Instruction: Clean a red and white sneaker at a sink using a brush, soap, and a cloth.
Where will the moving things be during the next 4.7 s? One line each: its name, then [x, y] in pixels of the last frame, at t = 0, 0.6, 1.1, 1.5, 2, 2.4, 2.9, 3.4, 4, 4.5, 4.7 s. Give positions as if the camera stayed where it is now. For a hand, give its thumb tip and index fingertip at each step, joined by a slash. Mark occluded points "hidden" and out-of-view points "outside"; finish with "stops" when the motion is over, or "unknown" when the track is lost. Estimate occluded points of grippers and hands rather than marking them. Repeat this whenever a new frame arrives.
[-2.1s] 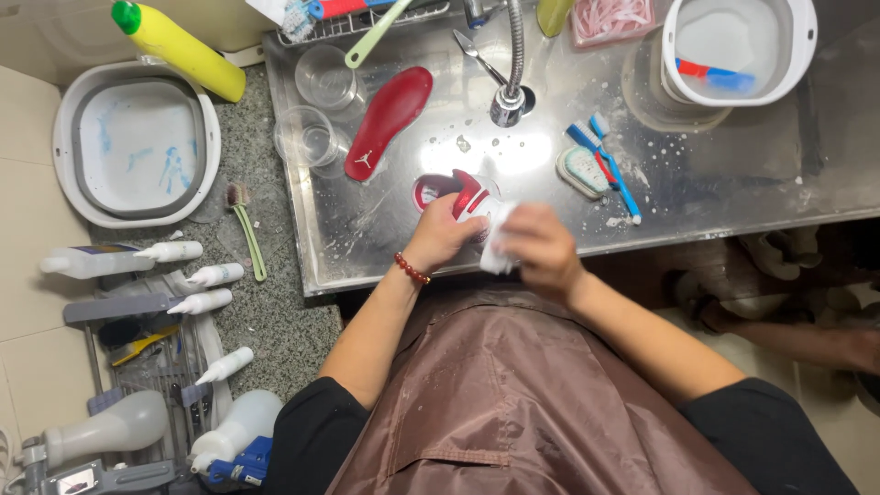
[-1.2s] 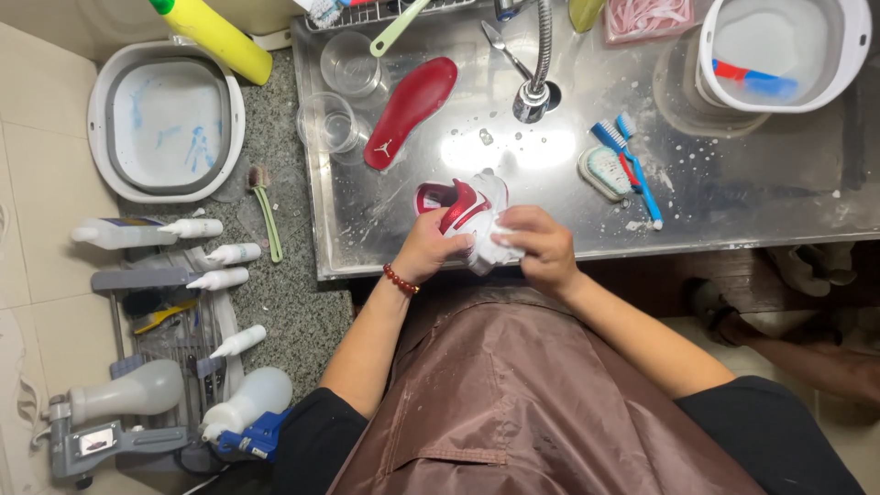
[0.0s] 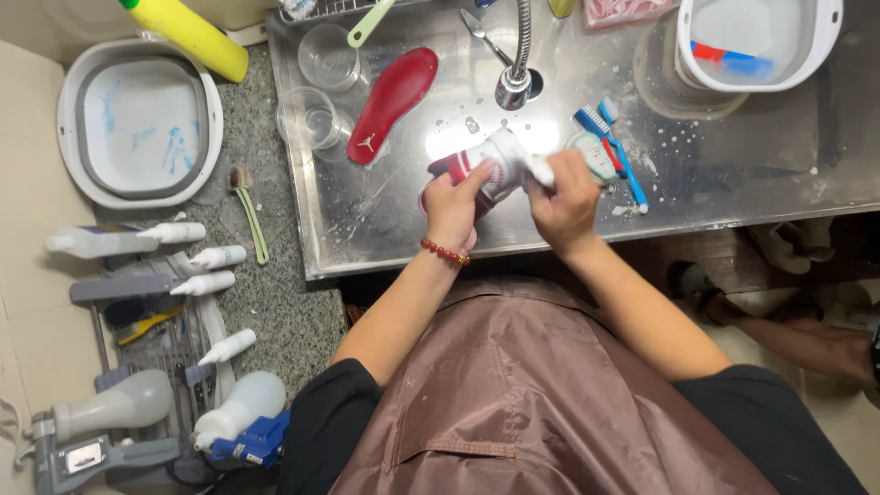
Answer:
red and white sneaker: [477, 173] [455, 180] [405, 202] [409, 196] [408, 203] [416, 197] [413, 196] [412, 199] [424, 206] stops
white cloth: [535, 168] [487, 178] [449, 199] [446, 187] [433, 187] [511, 172] [471, 170] [444, 186] [487, 208] [474, 179] [480, 185]
left hand: [490, 168]/[491, 166] [442, 172]/[450, 166] [356, 195]/[379, 181] [365, 194]/[386, 181] [372, 193]/[392, 180] [362, 192]/[379, 180] [396, 194]/[396, 182] [429, 207]/[417, 190] [413, 204]/[405, 187] stops
right hand: [530, 173]/[535, 163] [495, 191]/[495, 172] [464, 204]/[450, 185] [468, 206]/[455, 189] [455, 196]/[447, 181] [519, 185]/[519, 169] [481, 180]/[477, 160] [457, 194]/[445, 177] [501, 214]/[490, 202] [478, 194]/[475, 172] [486, 196]/[479, 175]

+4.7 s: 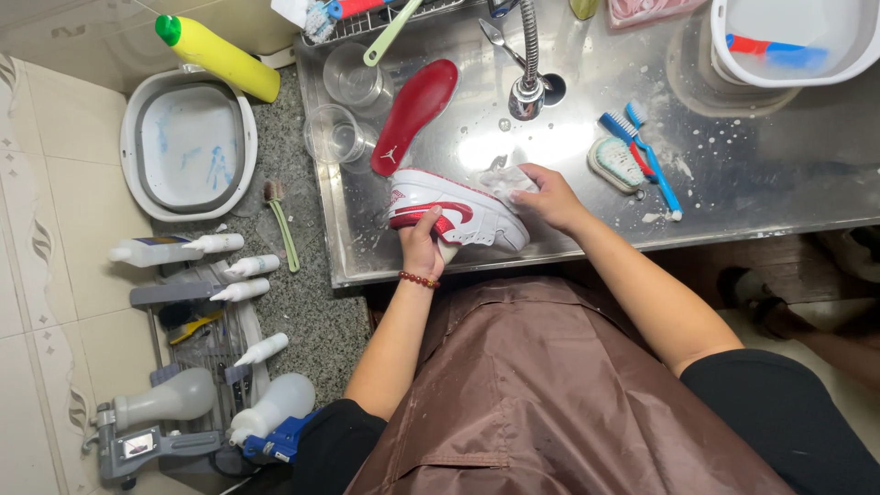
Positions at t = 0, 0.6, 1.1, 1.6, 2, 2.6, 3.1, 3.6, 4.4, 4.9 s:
white cloth: [506, 184] [510, 180] [519, 198] [485, 202] [493, 191] [484, 193] [523, 214] [505, 201] [537, 197] [512, 201]
left hand: [437, 209]/[432, 193] [440, 205]/[436, 191] [444, 205]/[444, 194] [448, 208]/[451, 200] [448, 210]/[451, 201] [455, 215]/[456, 205] [453, 216]/[456, 208] [458, 218]/[461, 211] [432, 206]/[437, 202] [429, 203]/[437, 203]
right hand: [512, 195]/[505, 175] [517, 195]/[510, 171] [519, 211]/[520, 198] [496, 215]/[493, 205] [503, 200]/[503, 191] [495, 206]/[487, 194] [529, 223]/[523, 210] [506, 212]/[505, 204] [537, 206]/[538, 192] [521, 210]/[520, 201]

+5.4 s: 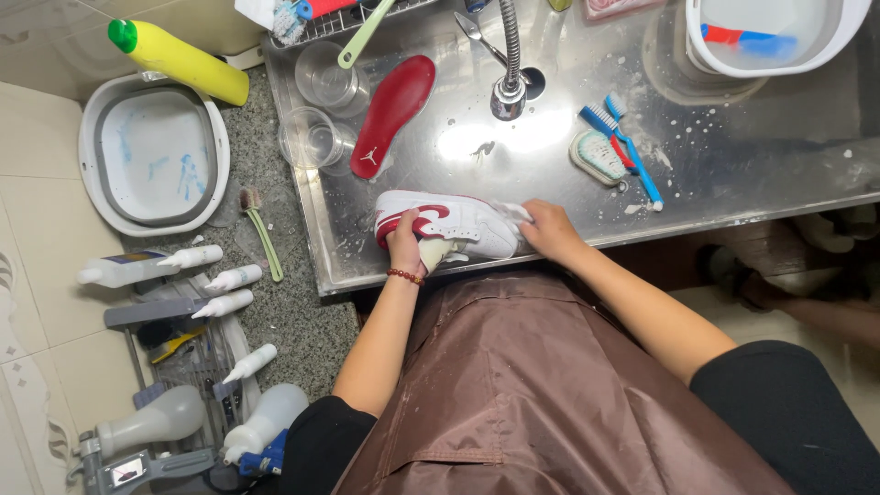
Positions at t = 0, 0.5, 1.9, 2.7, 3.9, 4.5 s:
white cloth: [513, 212] [499, 206] [508, 213] [507, 211] [484, 206] [515, 224]
right hand: [522, 223]/[518, 211] [509, 217]/[504, 207] [514, 224]/[511, 214] [513, 223]/[511, 214] [494, 215]/[489, 207] [528, 235]/[519, 226]

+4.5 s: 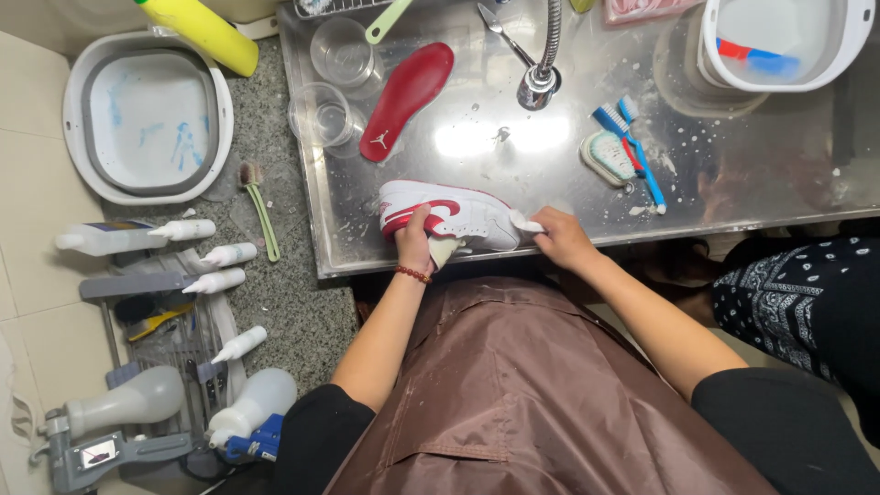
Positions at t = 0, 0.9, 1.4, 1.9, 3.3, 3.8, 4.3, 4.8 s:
red and white sneaker: [450, 217] [439, 212] [449, 211] [476, 215] [447, 192] [446, 175] [442, 183] [441, 182]
white cloth: [525, 223] [494, 202] [558, 192] [530, 203] [472, 141] [474, 150] [464, 144] [469, 158]
left hand: [425, 208]/[431, 204] [453, 218]/[455, 208] [450, 219]/[458, 217] [481, 286]/[501, 252] [457, 225]/[451, 206] stops
right hand: [537, 235]/[529, 225] [511, 211]/[496, 198] [557, 203]/[552, 189] [536, 196]/[511, 190] [471, 152]/[479, 150] [476, 172]/[481, 165] [468, 154]/[474, 150] [470, 171]/[478, 166]

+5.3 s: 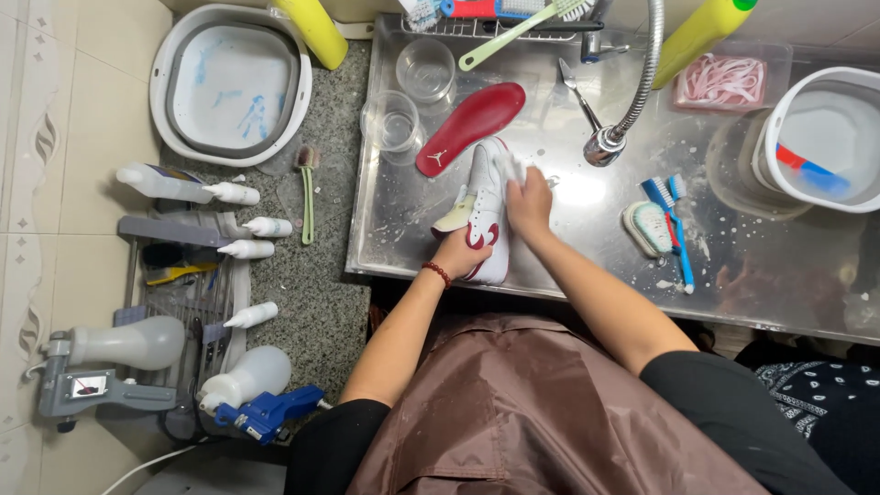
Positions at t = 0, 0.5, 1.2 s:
red and white sneaker: [483, 210] [490, 213] [504, 227]
white cloth: [514, 169] [534, 185] [546, 174]
left hand: [491, 252]/[486, 234] [495, 256]/[485, 237] [448, 276]/[444, 260]
right hand: [512, 180]/[522, 179] [541, 183]/[533, 175] [557, 163]/[533, 160]

